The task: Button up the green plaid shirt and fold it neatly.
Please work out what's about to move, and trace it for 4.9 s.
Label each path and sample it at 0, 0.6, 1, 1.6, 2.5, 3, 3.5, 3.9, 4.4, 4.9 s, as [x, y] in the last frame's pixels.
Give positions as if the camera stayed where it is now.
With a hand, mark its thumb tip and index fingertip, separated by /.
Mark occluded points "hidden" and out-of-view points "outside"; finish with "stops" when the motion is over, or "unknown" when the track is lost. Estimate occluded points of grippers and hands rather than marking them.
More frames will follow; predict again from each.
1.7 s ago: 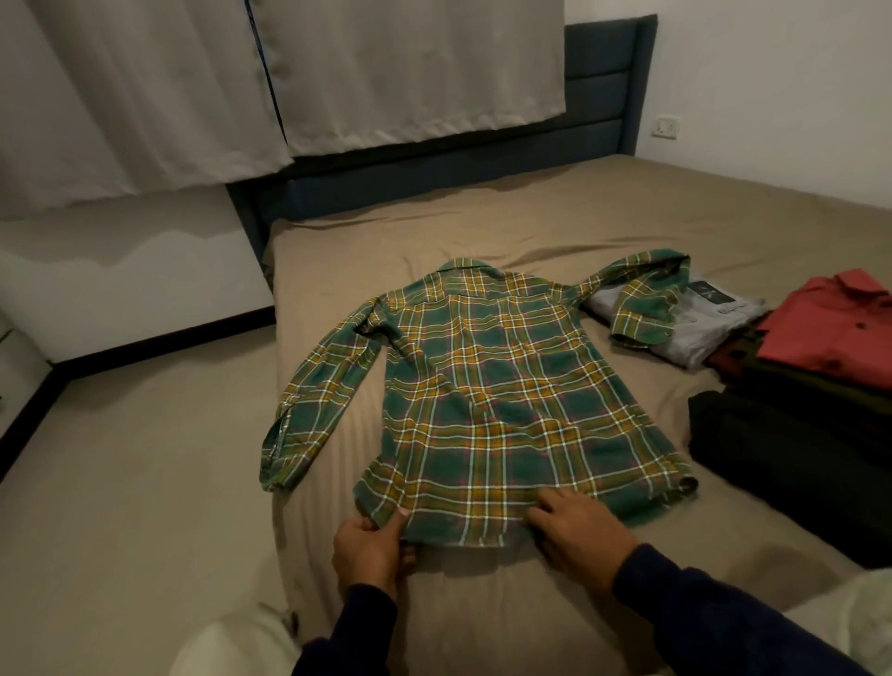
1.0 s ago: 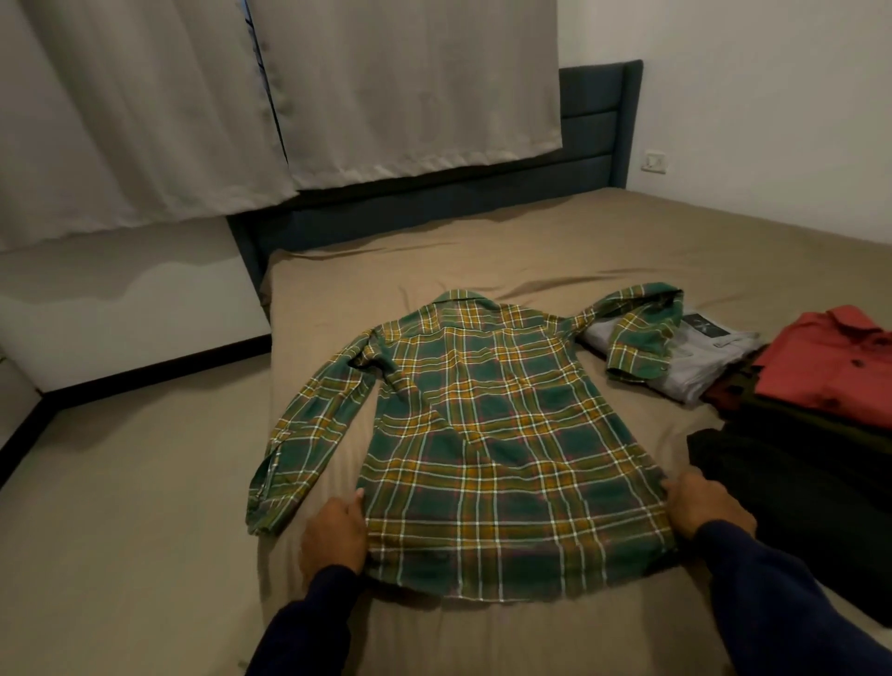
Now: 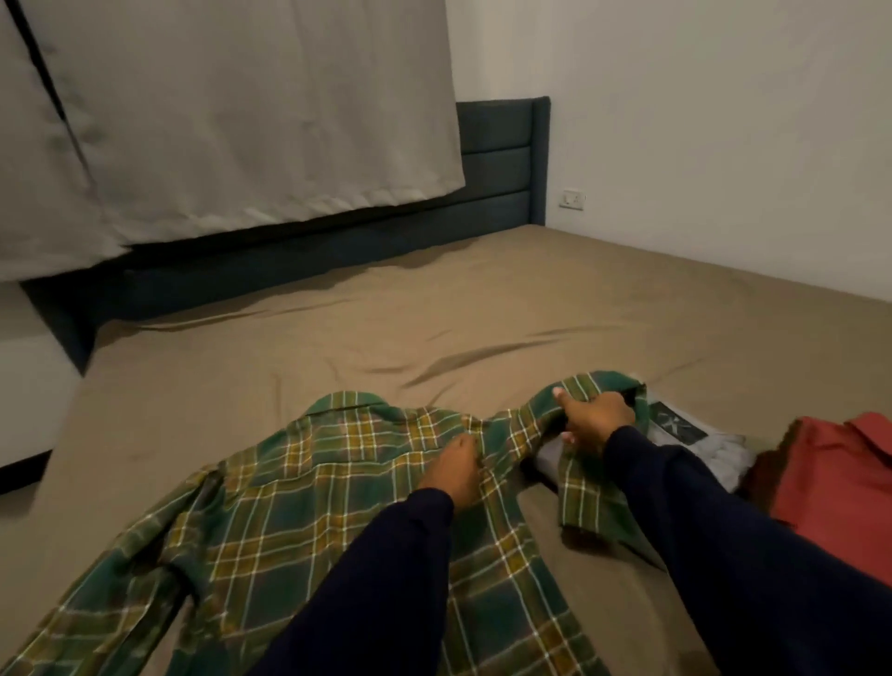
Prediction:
green plaid shirt: [341, 537] [431, 540] [438, 545] [366, 529] [329, 602] outside outside outside outside outside
left hand: [471, 466]/[473, 455] [465, 417]/[460, 414] [473, 427]/[448, 431] [408, 392]/[411, 402] [391, 510]/[366, 523] outside outside outside outside outside
right hand: [549, 389]/[567, 417] [567, 436]/[582, 434] [526, 551]/[542, 558] [411, 569]/[411, 537] outside/[392, 658] outside outside outside outside outside

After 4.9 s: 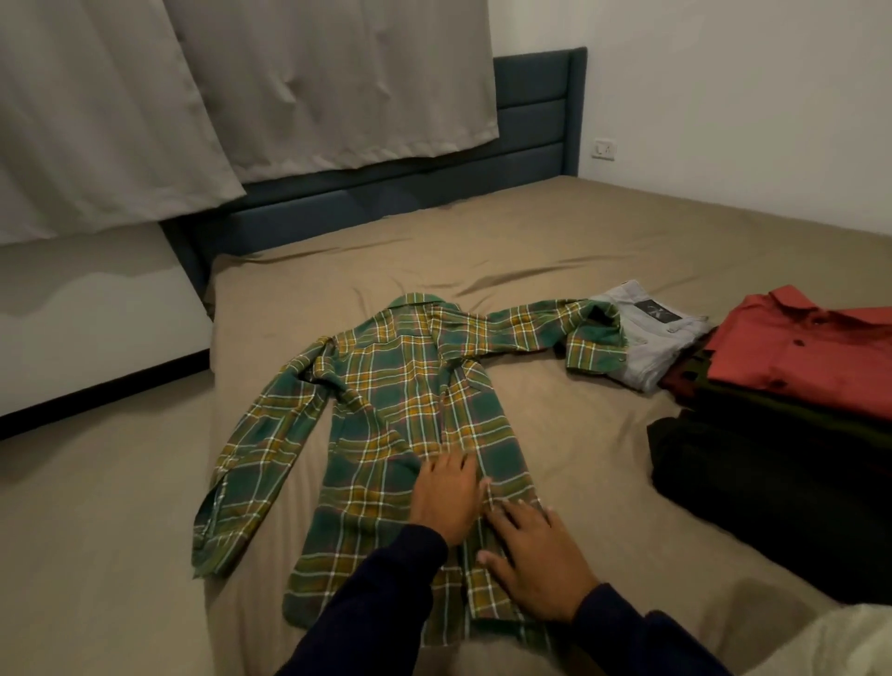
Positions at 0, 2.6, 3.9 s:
green plaid shirt: [418, 435] [427, 403] [425, 425]
left hand: [490, 471]/[476, 459] [417, 335]/[438, 339] [461, 460]/[457, 459]
right hand: [473, 542]/[483, 515] [433, 461]/[492, 449] [475, 523]/[490, 540]

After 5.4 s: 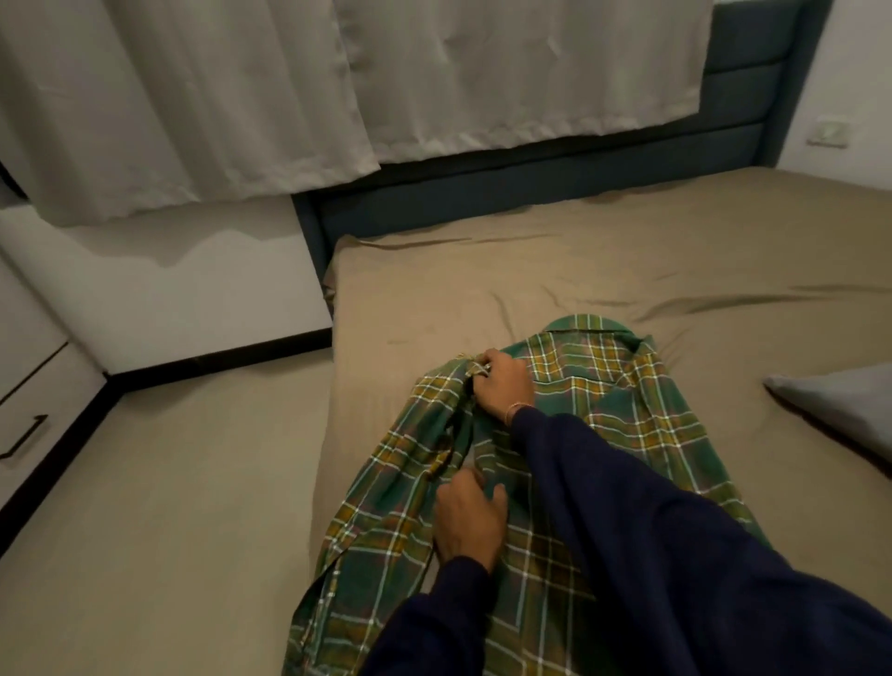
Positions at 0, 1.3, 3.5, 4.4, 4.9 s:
green plaid shirt: [537, 495] [685, 630] [662, 474] [667, 455] [710, 520]
left hand: [502, 482]/[486, 483] outside/[594, 666] [504, 639]/[498, 672] [606, 382]/[591, 352] [614, 399]/[605, 396]
right hand: [479, 376]/[480, 368] [640, 595]/[615, 576] [449, 426]/[444, 433] outside [869, 395]/[826, 385]

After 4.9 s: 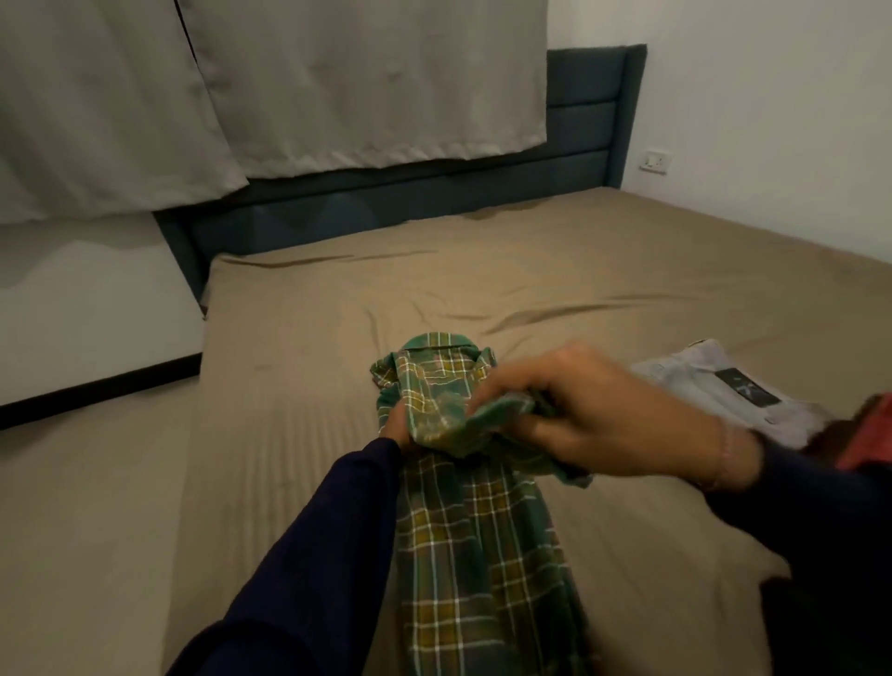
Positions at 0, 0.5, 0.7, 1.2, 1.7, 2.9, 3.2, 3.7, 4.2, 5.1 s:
green plaid shirt: [474, 509] [480, 553] [479, 567] [478, 581] [490, 618] [462, 480] [464, 475] [458, 478] [458, 479] [492, 640]
left hand: [441, 410]/[437, 408] [414, 502]/[415, 497] [448, 543]/[430, 538] [451, 605]/[413, 617] outside [382, 477]/[392, 484] [437, 478]/[418, 499] [389, 489]/[383, 512] [432, 539]/[413, 559] [430, 670]/[412, 625]
right hand: [495, 419]/[472, 414] outside outside outside/[523, 616] outside [537, 445]/[508, 465] [510, 466]/[541, 471] [509, 471]/[537, 470] [522, 532]/[522, 545] outside/[577, 640]

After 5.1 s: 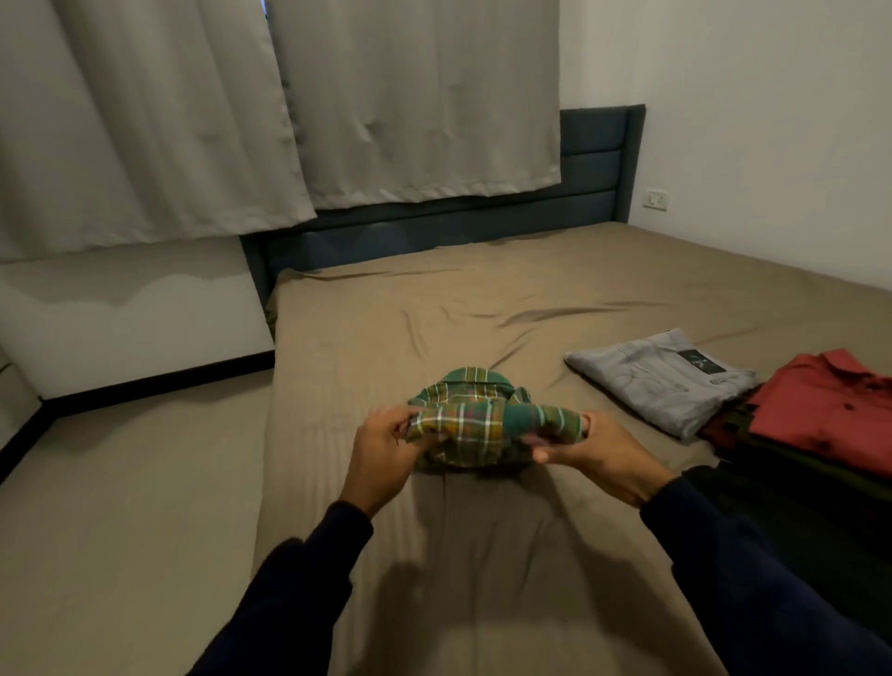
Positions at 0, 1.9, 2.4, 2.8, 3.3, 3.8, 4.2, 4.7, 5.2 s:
green plaid shirt: [481, 422] [472, 418] [489, 340] [550, 418] [560, 425] [588, 423] [587, 414] [593, 419] [596, 416]
left hand: [448, 430]/[439, 415] [448, 392]/[434, 412] [548, 331]/[548, 323] [535, 385]/[538, 382] [517, 386]/[512, 387] [540, 388]/[532, 397] [581, 420]/[570, 420] [564, 423]/[570, 431] [556, 404]/[551, 394]
right hand: [538, 461]/[529, 433] [461, 398]/[471, 376] unknown

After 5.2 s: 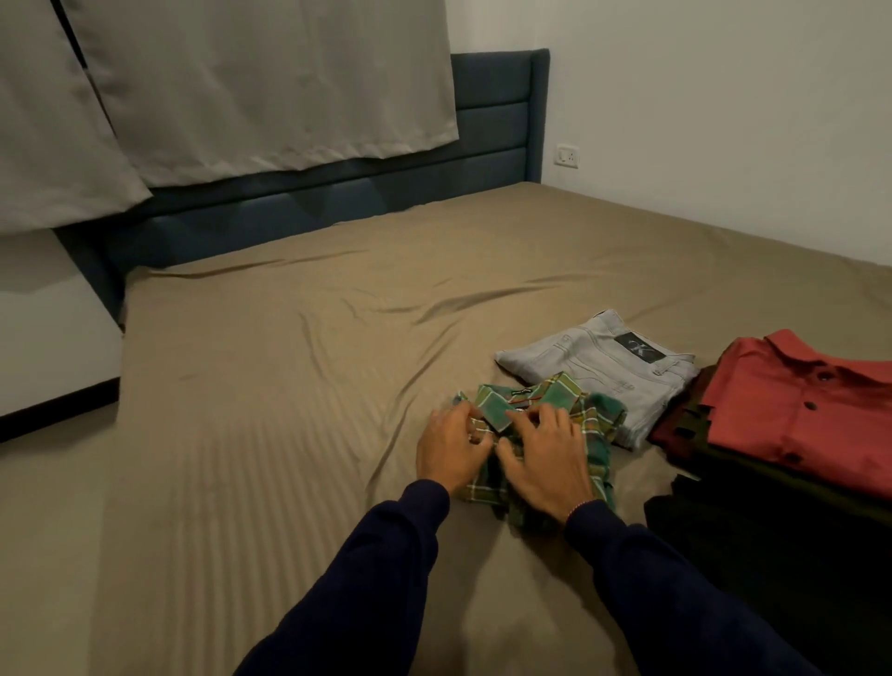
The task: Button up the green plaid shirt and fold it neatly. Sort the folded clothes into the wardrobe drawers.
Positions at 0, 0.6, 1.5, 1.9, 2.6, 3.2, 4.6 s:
green plaid shirt: [537, 446] [527, 416] [527, 416] [527, 416] hidden hidden hidden
left hand: [487, 436]/[480, 424] [378, 374]/[375, 342] [158, 249]/[187, 197] outside unknown
right hand: [502, 437]/[512, 413] [395, 362]/[408, 337] [243, 222]/[289, 193] [28, 233]/[105, 192] outside unknown

